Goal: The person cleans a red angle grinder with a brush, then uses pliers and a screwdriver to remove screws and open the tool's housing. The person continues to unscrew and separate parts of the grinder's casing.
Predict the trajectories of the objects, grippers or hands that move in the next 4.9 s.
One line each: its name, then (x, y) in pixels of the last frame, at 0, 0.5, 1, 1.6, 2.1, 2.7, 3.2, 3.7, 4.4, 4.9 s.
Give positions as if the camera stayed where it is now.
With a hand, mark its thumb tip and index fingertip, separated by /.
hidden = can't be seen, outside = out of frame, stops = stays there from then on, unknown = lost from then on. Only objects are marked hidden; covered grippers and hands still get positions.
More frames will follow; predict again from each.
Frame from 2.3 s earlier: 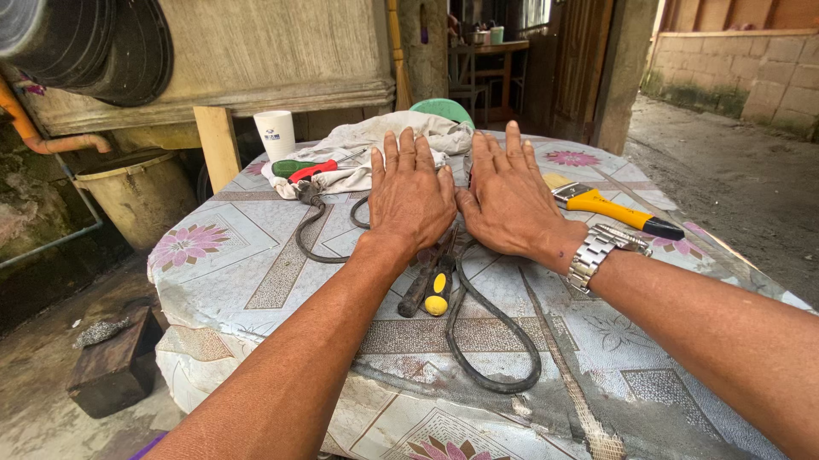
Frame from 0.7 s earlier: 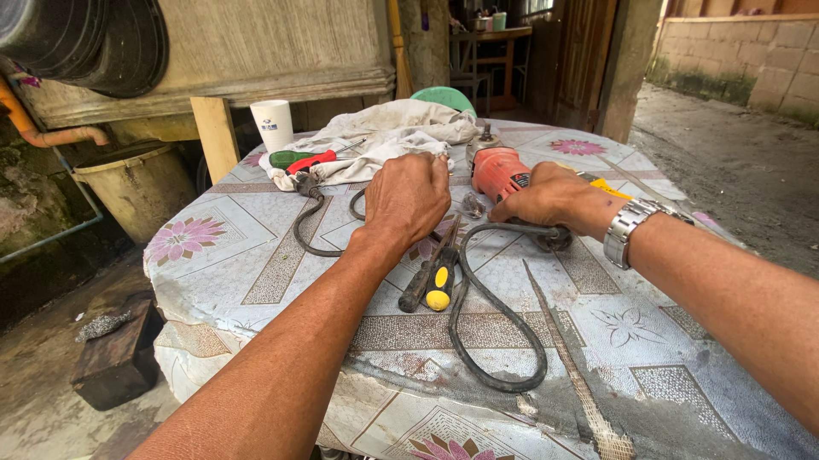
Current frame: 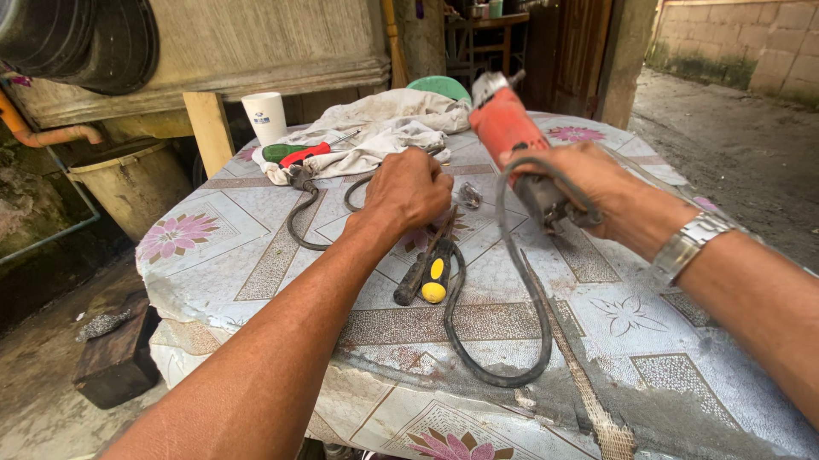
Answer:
red corded angle grinder: (512, 138) (611, 54) (651, 69) (668, 92) (596, 124) (523, 176) (512, 182) (511, 195) (511, 206) (503, 187)
yellow-handled paintbrush: (597, 179) (597, 179) (587, 167) (591, 159) outside (372, 35) (423, 71) (439, 102) (433, 99) (405, 58)
left hand: (444, 181)/(441, 190) (553, 181)/(544, 145) (577, 213)/(613, 191) (559, 179)/(596, 153) outside (336, 19)/(333, 17) (393, 45)/(393, 46) (415, 73)/(403, 67) (404, 72)/(400, 69) (410, 21)/(390, 15)
right hand: (508, 160)/(518, 184) (627, 49)/(595, 68) (712, 47)/(637, 77) (721, 40)/(631, 71) (627, 73)/(567, 123) (514, 157)/(518, 188) (488, 173)/(507, 196) (483, 178)/(489, 188) (486, 183)/(489, 196) (488, 186)/(487, 196)

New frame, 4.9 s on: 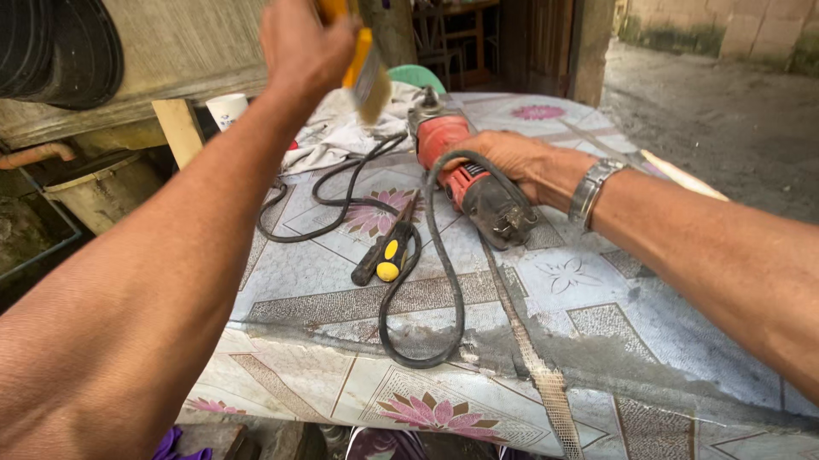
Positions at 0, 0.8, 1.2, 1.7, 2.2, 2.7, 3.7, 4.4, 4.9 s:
red corded angle grinder: (459, 164) (457, 171) (467, 165) (453, 145) (469, 150) (466, 157) (463, 165) (465, 166) (480, 169)
yellow-handled paintbrush: (353, 49) (379, 52) (334, 70) (359, 27) (355, 28) (345, 116) (345, 68) (417, 79) (437, 95)
left hand: (358, 14)/(339, 10) (360, 23)/(349, 19) (321, 29)/(309, 38) outside/(332, 2) outside/(313, 3) (331, 79)/(311, 85) (336, 36)/(318, 35) (423, 31)/(402, 17) (455, 47)/(429, 16)
right hand: (444, 164)/(447, 174) (438, 168)/(439, 174) (456, 151)/(444, 164) (444, 114)/(432, 131) (442, 136)/(444, 133) (458, 121)/(444, 136) (468, 111)/(439, 150) (506, 91)/(445, 148) (469, 124)/(450, 138)

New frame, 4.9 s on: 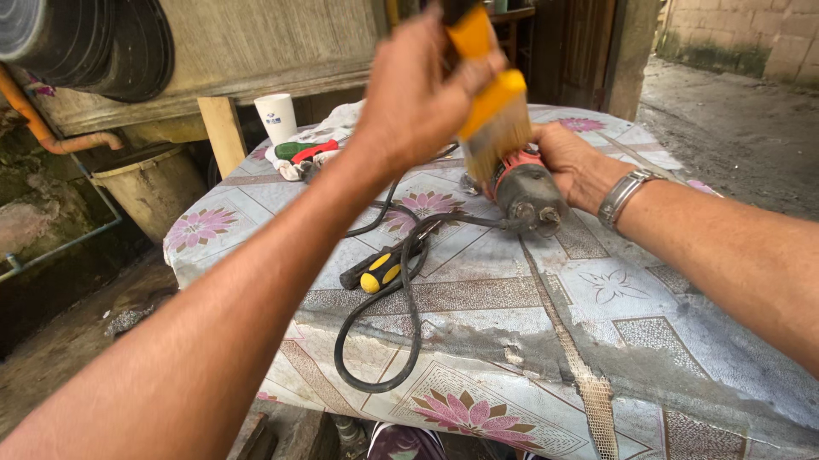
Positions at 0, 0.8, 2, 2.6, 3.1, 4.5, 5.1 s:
red corded angle grinder: (516, 172) (519, 160) (521, 112) (520, 139) (510, 127) (530, 117) (510, 121)
yellow-handled paintbrush: (491, 95) (452, 64) (449, 96) (427, 64) (404, 57) (411, 83) (372, 60)
left hand: (515, 49)/(490, 18) (442, 17)/(438, 28) (421, 40)/(420, 50) (399, 11)/(398, 33) outside/(383, 19) (372, 35)/(374, 54) (333, 13)/(336, 32)
right hand: (507, 127)/(487, 141) (530, 103)/(485, 142) (517, 75)/(491, 102) (516, 97)/(503, 122) (520, 89)/(506, 105) (530, 83)/(506, 109) (531, 90)/(503, 101)

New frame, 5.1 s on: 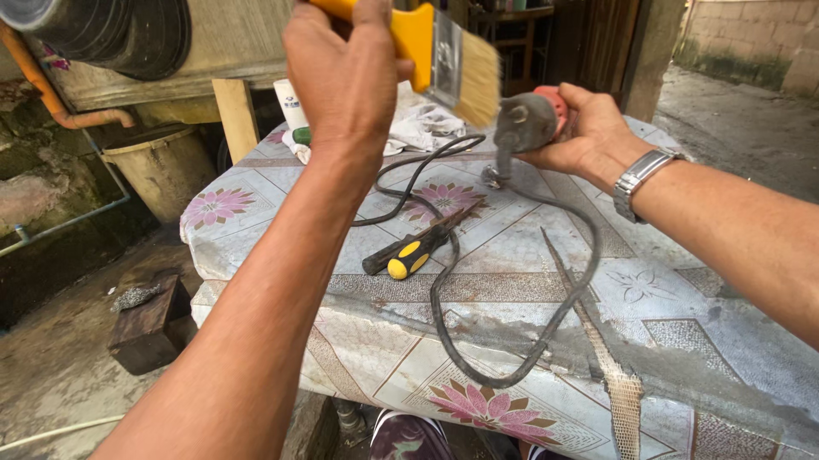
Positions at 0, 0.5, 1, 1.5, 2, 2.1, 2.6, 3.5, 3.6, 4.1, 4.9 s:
red corded angle grinder: (537, 115) (554, 106) (554, 123) (544, 123) (537, 120) (536, 117) (523, 130) (534, 136) (534, 138) (539, 147) (553, 168)
yellow-handled paintbrush: (409, 41) (432, 50) (446, 67) (427, 79) (408, 76) (412, 62) (452, 40) (482, 61) (483, 65) (485, 91) (485, 100)
left hand: outside/(374, 9) (388, 17)/(400, 38) (408, 33)/(416, 52) (394, 48)/(402, 65) (381, 40)/(381, 56) (389, 27)/(383, 38) outside/(436, 9) (472, 13)/(465, 13) (472, 17)/(464, 15) (474, 51)/(468, 49) (457, 61)/(457, 60)
right hand: (562, 85)/(531, 94) (568, 61)/(523, 87) (546, 73)/(512, 102) (545, 69)/(520, 81) (547, 72)/(505, 107) (546, 72)/(501, 105) (520, 88)/(490, 116) (534, 92)/(509, 122) (535, 94)/(509, 123) (535, 104)/(511, 129) (538, 106)/(505, 132)

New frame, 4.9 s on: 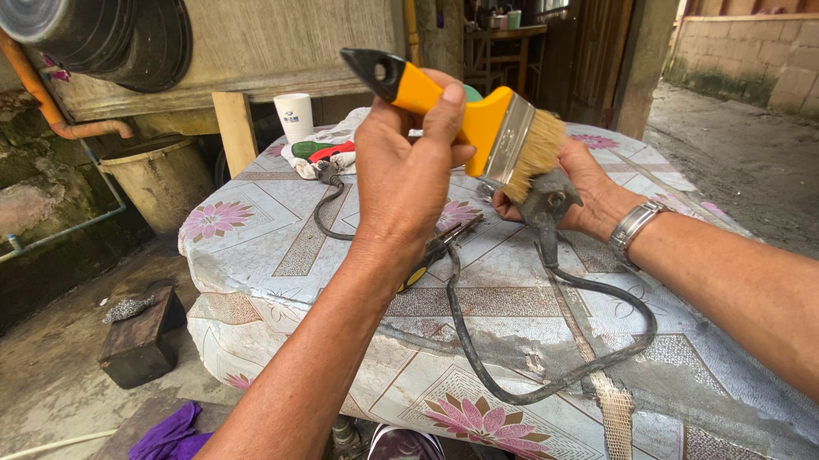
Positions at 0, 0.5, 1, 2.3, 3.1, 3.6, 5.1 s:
red corded angle grinder: (545, 185) (536, 183) (540, 195) (527, 157) (521, 153) (526, 144) (550, 150)
yellow-handled paintbrush: (481, 124) (471, 96) (465, 130) (429, 175) (406, 130) (396, 117) (358, 180)
left hand: (455, 88)/(455, 86) (431, 72)/(433, 68) (426, 112)/(433, 106) (403, 143)/(408, 146) (378, 96)/(381, 101) (361, 82)/(367, 89) (314, 163)/(329, 166)
right hand: (531, 126)/(499, 150) (537, 118)/(500, 151) (538, 116)/(497, 152) (531, 127)/(501, 152) (527, 126)/(501, 141) (531, 113)/(516, 122) (546, 110)/(545, 126)

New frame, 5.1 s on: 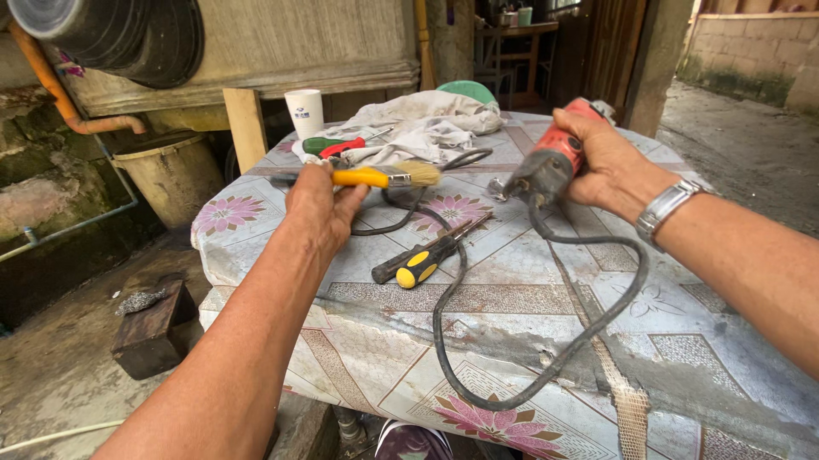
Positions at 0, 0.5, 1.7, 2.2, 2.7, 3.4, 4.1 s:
red corded angle grinder: (561, 148) (559, 160) (555, 168) (559, 165) (557, 167) (559, 161) (568, 156)
yellow-handled paintbrush: (366, 178) (357, 189) stops
black-handled screwdriver: (398, 263) (398, 263) (387, 269) (463, 156) (485, 159) (500, 160) (522, 170)
left hand: (322, 161)/(337, 164) (336, 180)/(340, 199) (385, 256)/(368, 262) (457, 153)/(444, 157) (466, 159)/(454, 171) (469, 165)/(455, 179) (489, 177)/(476, 180)
right hand: (557, 107)/(555, 123) (561, 123)/(561, 133) (548, 133)/(546, 148) (553, 133)/(548, 146) (572, 131)/(567, 140) (564, 132)/(553, 143) (581, 130)/(560, 149)

